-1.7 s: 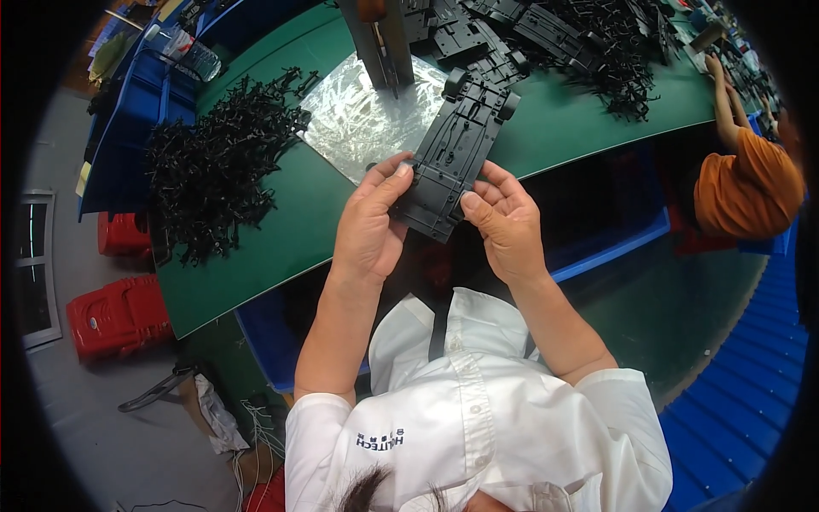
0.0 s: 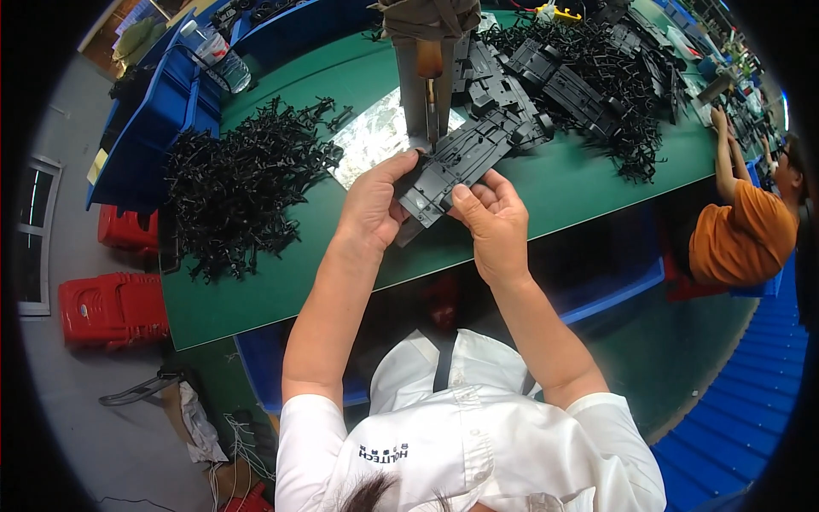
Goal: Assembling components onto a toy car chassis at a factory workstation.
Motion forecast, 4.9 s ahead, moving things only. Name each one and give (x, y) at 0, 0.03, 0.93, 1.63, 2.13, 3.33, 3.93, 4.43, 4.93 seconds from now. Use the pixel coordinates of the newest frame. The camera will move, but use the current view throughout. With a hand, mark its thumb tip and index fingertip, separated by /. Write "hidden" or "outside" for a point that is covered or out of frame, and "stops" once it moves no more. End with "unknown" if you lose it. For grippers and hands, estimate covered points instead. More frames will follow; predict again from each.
black toy car chassis: (458, 163) (458, 163) (457, 159) (453, 157) (452, 155) (451, 162) (445, 156) stops
left hand: (410, 153)/(423, 153) (409, 152)/(422, 152) (408, 146)/(420, 146) (407, 146)/(418, 146) (403, 144)/(418, 147) (404, 151)/(417, 151) (395, 145)/(407, 147) (396, 144)/(404, 146) (393, 143)/(408, 141)
right hand: (461, 187)/(472, 167) (461, 186)/(472, 167) (459, 180)/(472, 162) (455, 175)/(468, 156) (451, 175)/(470, 155) (451, 187)/(468, 167) (441, 177)/(458, 160) stops

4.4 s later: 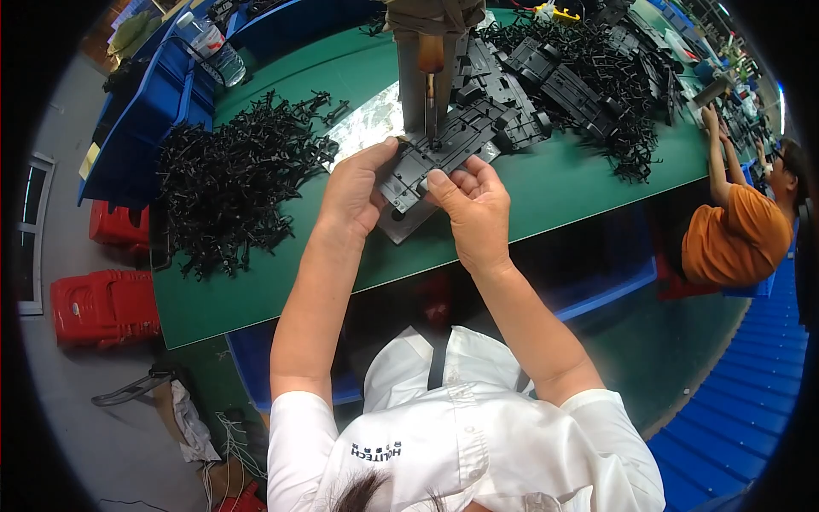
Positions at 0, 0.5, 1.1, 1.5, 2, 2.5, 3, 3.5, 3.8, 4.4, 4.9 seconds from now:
black toy car chassis: (439, 151) (438, 150) (438, 149) (437, 148) (437, 147) (435, 145) (435, 143) (435, 146) (435, 146) (437, 151) (456, 213)
left hand: (393, 139)/(401, 142) (390, 138)/(406, 137) (396, 136)/(406, 137) (391, 136)/(403, 137) (396, 132)/(406, 136) (393, 131)/(404, 136) (393, 131)/(404, 136) (395, 134)/(406, 138) (396, 133)/(407, 137) (397, 139)/(406, 143) (416, 220)/(424, 208)
right hand: (436, 171)/(454, 154) (435, 173)/(451, 154) (434, 170)/(449, 155) (432, 169)/(447, 153) (429, 168)/(450, 153) (425, 164)/(448, 150) (422, 160)/(447, 147) (425, 165)/(447, 152) (427, 165)/(449, 151) (431, 173)/(448, 159) (477, 244)/(475, 218)

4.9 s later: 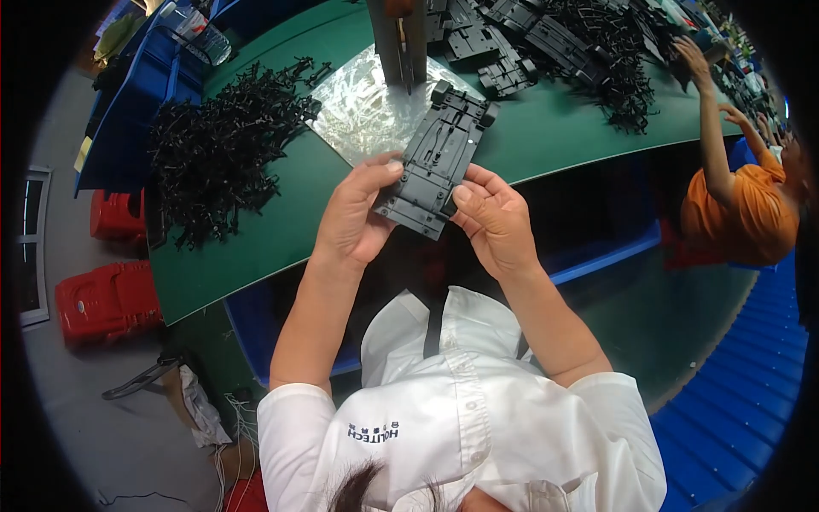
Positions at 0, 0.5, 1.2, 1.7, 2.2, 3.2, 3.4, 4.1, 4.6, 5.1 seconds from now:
black toy car chassis: (439, 157) (409, 194) (396, 185) (388, 184) (385, 174) (383, 109) (383, 107) stops
left hand: (396, 165)/(407, 155) (383, 237)/(387, 208) (401, 234)/(395, 198) (411, 240)/(400, 206) (425, 232)/(405, 197) (420, 134)/(405, 123) stops
right hand: (463, 188)/(462, 164) (450, 226)/(433, 195) (448, 186)/(427, 183) (455, 185)/(431, 183) (456, 168)/(434, 168) (444, 89)/(435, 101) stops

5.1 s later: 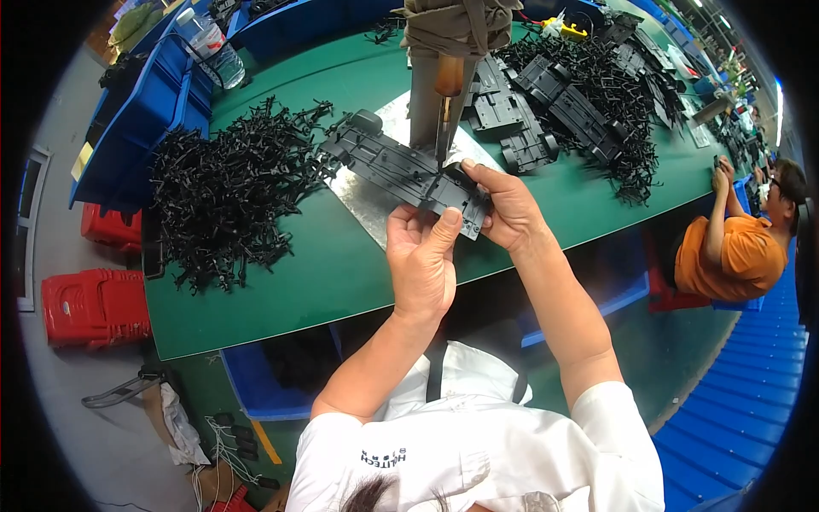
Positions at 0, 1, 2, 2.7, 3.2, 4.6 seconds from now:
black toy car chassis: (406, 172) (407, 169) (410, 166) (411, 163) (412, 165) (382, 260)
left hand: (451, 212)/(429, 191) (457, 205)/(427, 191) (465, 202)/(430, 188) (470, 198)/(433, 185) (473, 200)/(435, 186) (398, 328)/(385, 285)
right hand: (468, 164)/(455, 166) (469, 161)/(457, 167) (473, 161)/(459, 166) (472, 161)/(461, 166) (475, 161)/(463, 165) (454, 275)/(436, 262)

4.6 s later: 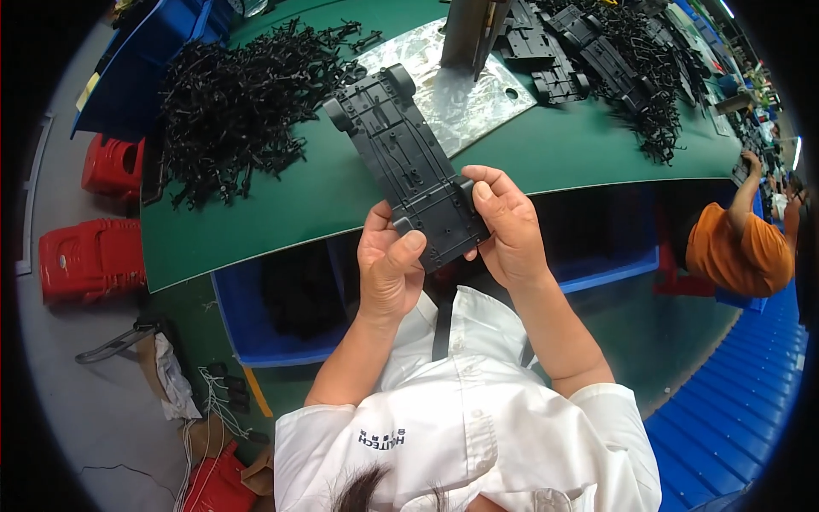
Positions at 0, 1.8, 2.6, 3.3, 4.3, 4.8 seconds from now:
black toy car chassis: (407, 164) (411, 189) (417, 196) (252, 322) (251, 351) (248, 347)
left hand: (419, 237)/(406, 196) (423, 258)/(422, 214) (410, 253)/(419, 213) (284, 361)/(265, 339) (277, 381)/(265, 362) (276, 389)/(262, 362)
right hand: (484, 185)/(464, 175) (482, 209)/(459, 198) (479, 209)/(458, 198) (439, 249)/(422, 234) (542, 183)/(516, 176) (526, 197)/(503, 192)

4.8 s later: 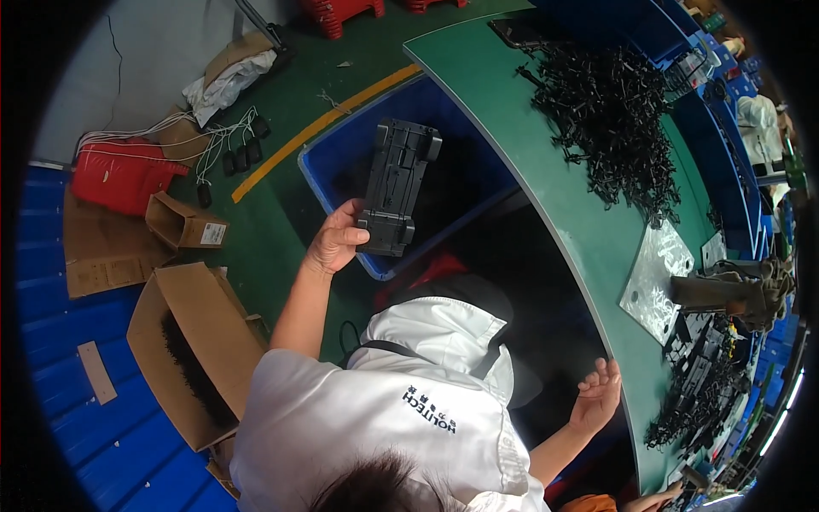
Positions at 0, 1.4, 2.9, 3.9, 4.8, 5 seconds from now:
black toy car chassis: (694, 378) (694, 378) (563, 393) (547, 385) (558, 360) (560, 355)
left hand: (364, 235)/(380, 204) (605, 378)/(611, 374) (569, 405)/(573, 404) (553, 401)/(568, 391) (594, 385)/(612, 364) (595, 382)/(614, 359)
right hand: (619, 376)/(613, 359) (670, 430)/(675, 435) (684, 416)/(688, 422) (688, 436)/(692, 434) (621, 438)/(625, 425) (625, 439)/(629, 426)

